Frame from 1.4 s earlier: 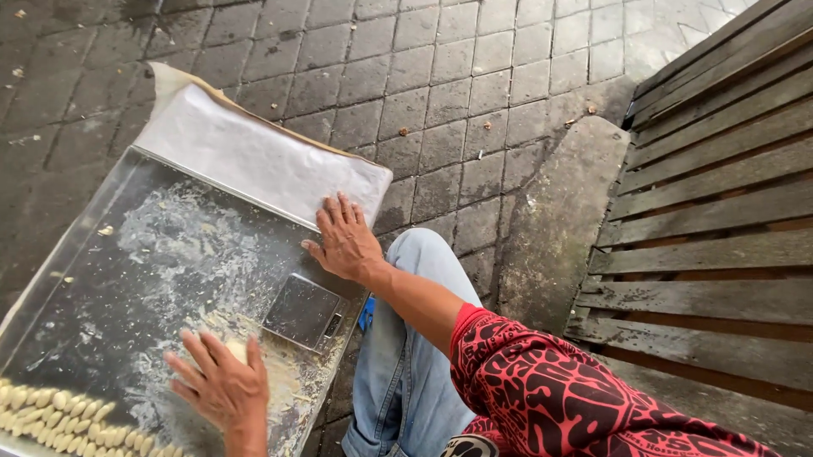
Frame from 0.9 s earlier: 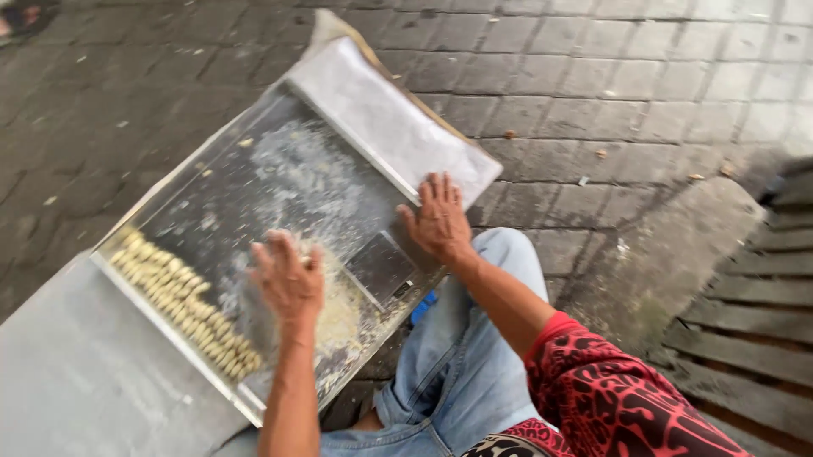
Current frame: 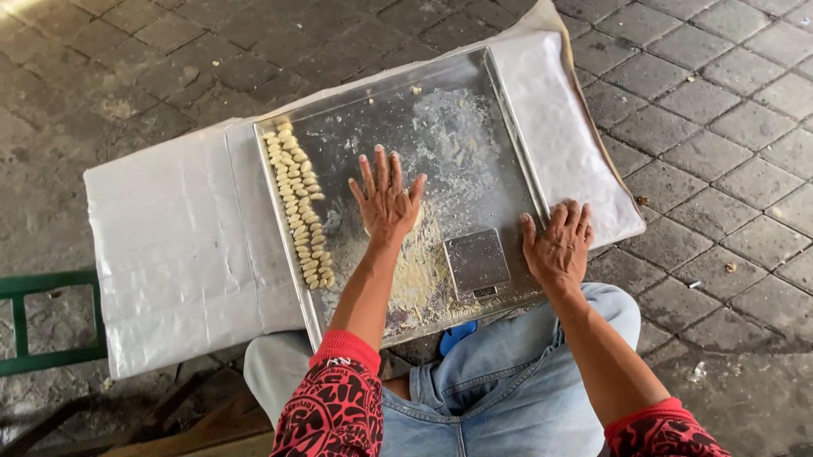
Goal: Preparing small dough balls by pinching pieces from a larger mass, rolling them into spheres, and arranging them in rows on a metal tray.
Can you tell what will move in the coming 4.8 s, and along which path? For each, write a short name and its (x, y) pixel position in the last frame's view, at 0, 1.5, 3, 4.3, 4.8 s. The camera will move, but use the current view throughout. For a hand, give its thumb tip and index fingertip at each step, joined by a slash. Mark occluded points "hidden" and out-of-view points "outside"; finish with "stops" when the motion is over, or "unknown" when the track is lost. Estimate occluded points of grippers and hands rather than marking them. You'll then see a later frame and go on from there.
large dough log: (391, 221) (407, 278) (403, 305) (367, 306) (370, 305)
left hand: (423, 176)/(393, 155) (441, 291)/(411, 258) (412, 319)/(401, 292) (413, 306)/(407, 283) (411, 307)/(415, 287)
right hand: (524, 217)/(555, 213) (526, 216)/(556, 212) (527, 214)/(552, 213) (406, 304)/(408, 292) (412, 305)/(411, 299)

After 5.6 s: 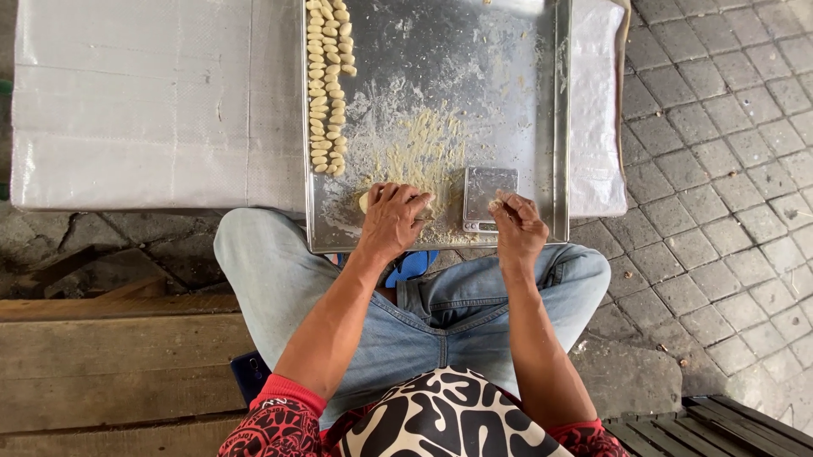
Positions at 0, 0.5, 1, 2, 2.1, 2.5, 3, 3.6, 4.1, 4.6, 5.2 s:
small dough piece: (495, 206) (492, 198) (465, 206) (444, 205) (445, 207) (443, 209) (445, 209) (438, 211) (453, 214) (450, 217) (466, 200)
left hand: (421, 222)/(428, 201) (422, 224)/(428, 202) (446, 215)/(451, 195) (441, 207)/(443, 201) (441, 205)/(439, 197) (437, 204)/(436, 207) (443, 215)/(439, 211) (438, 213)/(432, 231) (436, 219)/(433, 209) (449, 220)/(449, 207) (430, 196)/(430, 186)
right hand: (494, 204)/(502, 197) (506, 198)/(510, 188) (464, 205)/(466, 205) (447, 213)/(449, 206) (449, 212)/(450, 207) (443, 215)/(447, 209) (448, 211)/(448, 205) (426, 225)/(434, 203) (455, 207)/(446, 221) (452, 214)/(442, 223) (467, 202)/(466, 200)

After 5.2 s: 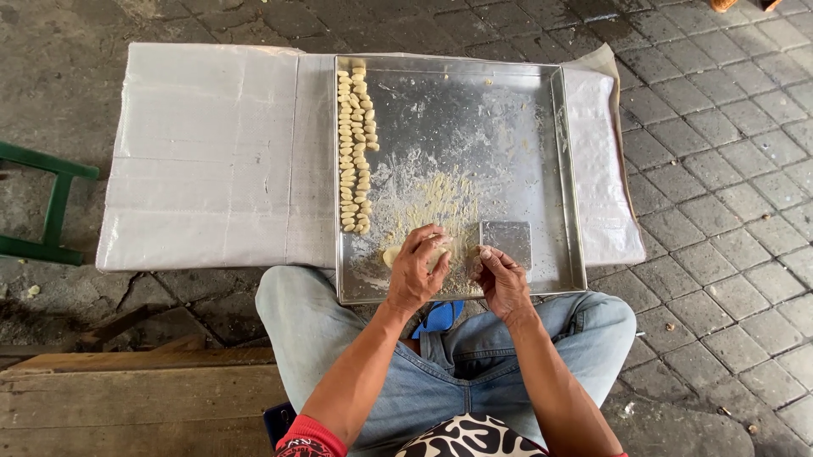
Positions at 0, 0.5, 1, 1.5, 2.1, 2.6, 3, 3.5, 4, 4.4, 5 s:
small dough piece: (483, 253) (479, 257) (482, 259) (484, 260) (486, 258) (456, 229) (393, 169) (378, 152) stops
left hand: (447, 249)/(447, 240) (427, 240)/(429, 234) (421, 237)/(422, 231) (422, 237)/(424, 233) (423, 239)/(424, 235) (422, 240)/(424, 236) (416, 242)/(418, 234) (421, 250)/(421, 235) (438, 269)/(438, 247) stops
right hand: (483, 254)/(482, 252) (481, 259)/(478, 248) (481, 260)/(487, 252) (484, 261)/(488, 250) (487, 259)/(488, 249) (455, 232)/(459, 226) (390, 172)/(389, 165) (401, 170)/(396, 164) (442, 269)/(451, 252) (443, 255)/(451, 249) (455, 262)/(464, 257)

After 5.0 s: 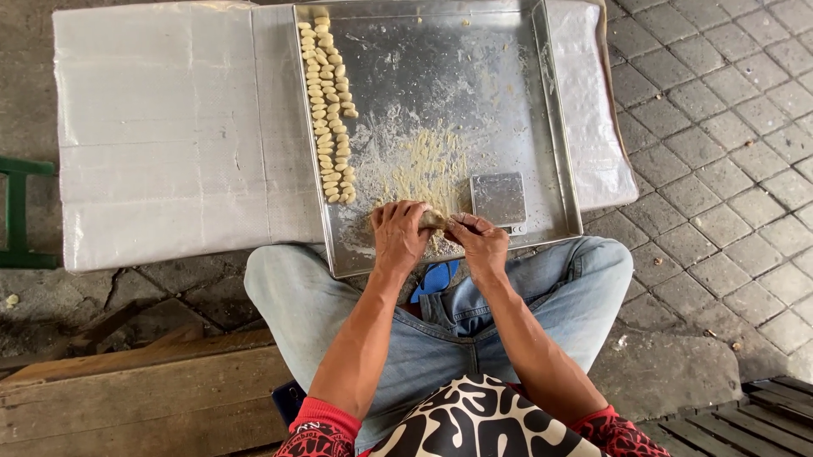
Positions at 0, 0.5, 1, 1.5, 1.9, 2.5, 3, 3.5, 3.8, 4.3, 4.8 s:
small dough piece: hidden (471, 213) (496, 201) (500, 205) (460, 225) hidden hidden hidden hidden hidden hidden
left hand: (429, 229)/(425, 210) (431, 229)/(424, 209) (429, 232)/(420, 214) (442, 230)/(430, 203) (454, 234)/(461, 211) (467, 246)/(481, 224) (411, 222)/(441, 208) (392, 210)/(433, 189) (407, 221)/(451, 200) (417, 220)/(445, 208) (410, 218)/(435, 195)
right hand: (446, 223)/(454, 217) (483, 214)/(481, 208) (495, 205)/(499, 195) (491, 206)/(501, 199) (463, 225)/(465, 220) (478, 237)/(473, 198) (420, 250)/(429, 191) (410, 245)/(411, 187) (416, 240)/(411, 178) (418, 227)/(426, 169) (420, 236)/(426, 178)

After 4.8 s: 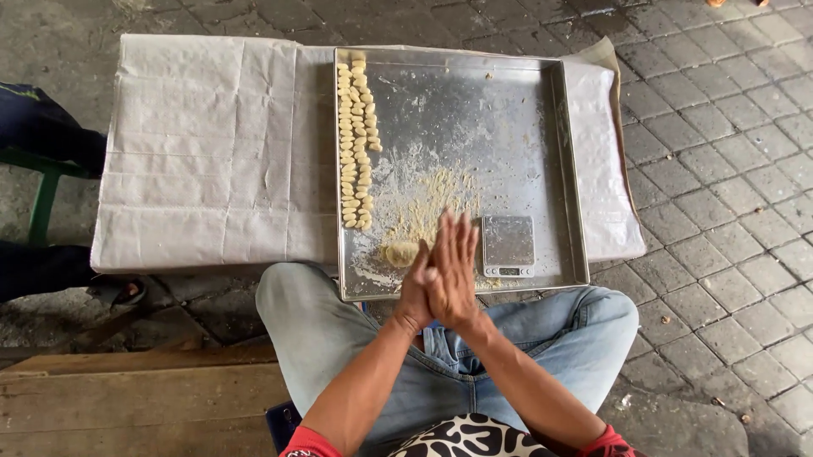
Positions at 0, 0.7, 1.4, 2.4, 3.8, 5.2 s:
small dough piece: hidden hidden hidden (441, 265) (365, 149) (372, 155)
left hand: (421, 252)/(447, 232) (440, 249)/(464, 240) (432, 251)/(463, 245) (449, 271)/(450, 269) (368, 161)/(367, 153) (429, 271)/(425, 246)
right hand: (430, 270)/(441, 215) (440, 253)/(453, 211) (446, 258)/(452, 210) (560, 228)/(585, 224) (565, 225)/(588, 221) (444, 262)/(454, 244)

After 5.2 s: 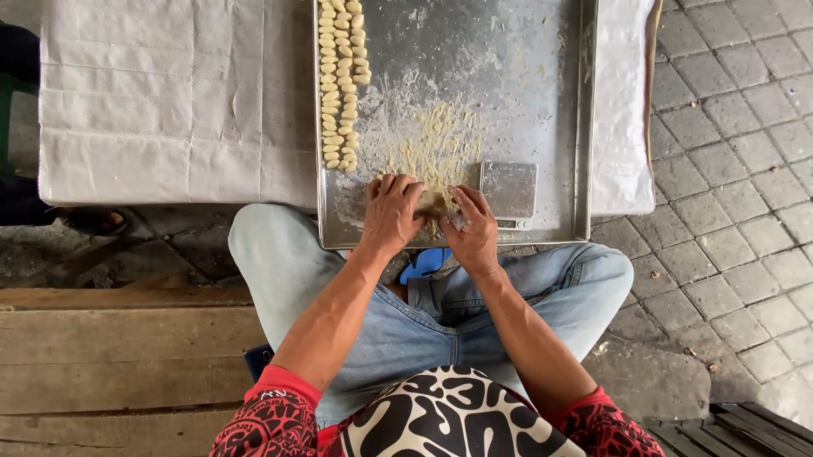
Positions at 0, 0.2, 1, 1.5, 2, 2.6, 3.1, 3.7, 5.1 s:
small dough piece: hidden hidden (455, 206) (511, 195) (508, 190) (454, 215) (451, 215) (456, 214) (452, 222)
left hand: (423, 217)/(420, 190) (423, 215)/(420, 189) (427, 214)/(424, 189) (429, 214)/(424, 189) (429, 215)/(423, 189) (461, 201)/(457, 247) (449, 220)/(453, 214) (448, 211)/(443, 211) (451, 224)/(447, 236)
right hand: (441, 210)/(453, 191) (439, 209)/(448, 195) (452, 207)/(458, 202) (517, 202)/(521, 196) (525, 195)/(526, 187) (452, 218)/(457, 213) (451, 227)/(455, 215) (448, 223)/(456, 211) (436, 233)/(440, 218)

